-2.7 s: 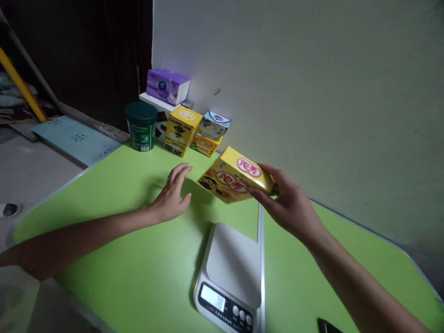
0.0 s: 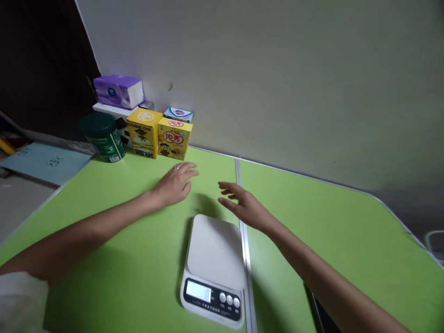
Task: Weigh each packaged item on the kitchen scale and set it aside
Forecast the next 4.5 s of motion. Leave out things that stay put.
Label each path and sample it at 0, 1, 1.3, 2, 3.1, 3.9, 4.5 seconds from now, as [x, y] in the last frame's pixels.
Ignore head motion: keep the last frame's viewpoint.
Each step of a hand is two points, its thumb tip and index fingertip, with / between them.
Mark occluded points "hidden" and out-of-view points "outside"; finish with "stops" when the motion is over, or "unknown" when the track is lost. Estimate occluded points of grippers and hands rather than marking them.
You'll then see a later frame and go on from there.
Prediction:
yellow puff snack box: [174, 138] [217, 181] [241, 236] [217, 224] [415, 207] [395, 172] [394, 174]
left hand: [187, 182]/[197, 174] [192, 188]/[195, 156] [208, 240]/[210, 197] [180, 243]/[187, 212] [354, 211]/[360, 201] [351, 182]/[349, 179] [352, 184]/[351, 184]
right hand: [216, 197]/[214, 184] [233, 190]/[231, 167] [265, 253]/[255, 212] [253, 267]/[242, 218] [430, 222]/[410, 212] [373, 184]/[377, 184] [368, 187]/[373, 186]

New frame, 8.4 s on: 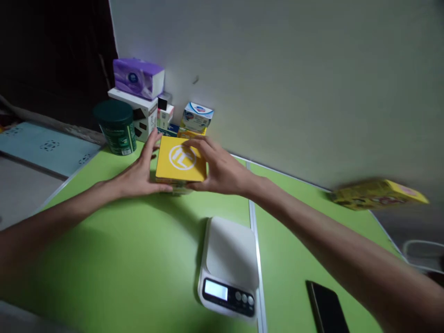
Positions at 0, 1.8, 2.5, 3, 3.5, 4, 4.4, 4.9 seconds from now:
yellow WATER carton: [180, 164] [425, 253] [421, 219] [412, 210] [411, 212] [410, 211] [412, 212] [391, 210]
left hand: [173, 188]/[160, 130] [390, 264]/[384, 229] [356, 213]/[356, 193] [359, 215]/[362, 195] [359, 216]/[363, 197] [361, 216]/[361, 198] [363, 219]/[359, 198] [351, 241]/[347, 226]
right hand: [183, 188]/[179, 147] [412, 269]/[421, 260] [370, 221]/[426, 236] [366, 218]/[412, 229] [374, 221]/[412, 227] [374, 220]/[411, 225] [370, 219]/[413, 231] [365, 240]/[376, 239]

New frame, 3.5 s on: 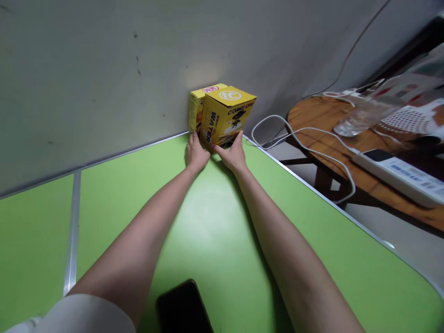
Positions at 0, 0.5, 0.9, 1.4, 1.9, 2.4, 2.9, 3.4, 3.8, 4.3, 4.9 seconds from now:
white and blue soap box: outside outside outside outside outside outside outside outside outside outside [56, 312]
left hand: [202, 150]/[195, 130] [203, 149]/[195, 132] [207, 150]/[195, 133] [196, 186]/[195, 170] outside/[62, 306] outside outside outside outside outside outside/[40, 292]
right hand: [210, 146]/[237, 128] [210, 146]/[233, 127] [208, 147]/[240, 130] [208, 174]/[221, 161] outside outside outside outside outside outside outside/[42, 289]

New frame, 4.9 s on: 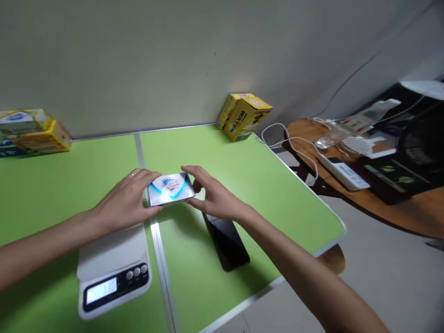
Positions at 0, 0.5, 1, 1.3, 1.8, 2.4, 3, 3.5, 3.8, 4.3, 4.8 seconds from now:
white and blue soap box: [171, 189] [248, 157] [258, 146] [257, 141] [250, 145] stops
white and yellow soap box: [22, 120] [22, 120] [22, 120] [22, 120] [22, 120] [22, 120] [32, 130] [49, 134] [56, 160] [109, 238] [138, 207]
left hand: [162, 203]/[163, 177] [228, 167]/[231, 149] [238, 161]/[240, 149] [237, 163]/[241, 153] [231, 167]/[234, 157] [122, 173]/[131, 168] [39, 151]/[18, 128] [49, 152]/[27, 132] [56, 176]/[47, 155] [96, 259]/[101, 216] [127, 218]/[139, 192]
right hand: [188, 199]/[178, 169] [247, 169]/[251, 158] [256, 153]/[264, 148] [253, 149]/[264, 144] [258, 153]/[266, 149] [118, 171]/[124, 172] [57, 140]/[62, 120] [62, 143]/[61, 131] [73, 169]/[70, 146] [129, 254]/[124, 214] [155, 222]/[149, 197]

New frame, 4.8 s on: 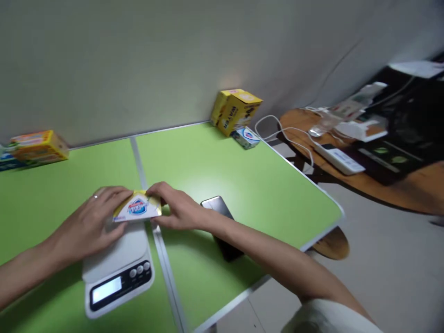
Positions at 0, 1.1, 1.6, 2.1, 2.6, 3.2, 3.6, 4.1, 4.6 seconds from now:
white and yellow soap box: [137, 207] [255, 132] [254, 134] stops
small orange package: [40, 147] [40, 147] [40, 147] [40, 147] [40, 147] [40, 147] [50, 153] [55, 166] [73, 194]
left hand: [127, 219]/[138, 193] [251, 156]/[248, 142] [251, 156]/[250, 141] [235, 156]/[234, 147] [164, 176]/[174, 172] [50, 184]/[42, 165] [47, 165]/[34, 150] [66, 180]/[51, 165] [78, 214]/[65, 190]
right hand: [155, 221]/[147, 197] [252, 142]/[260, 130] unknown

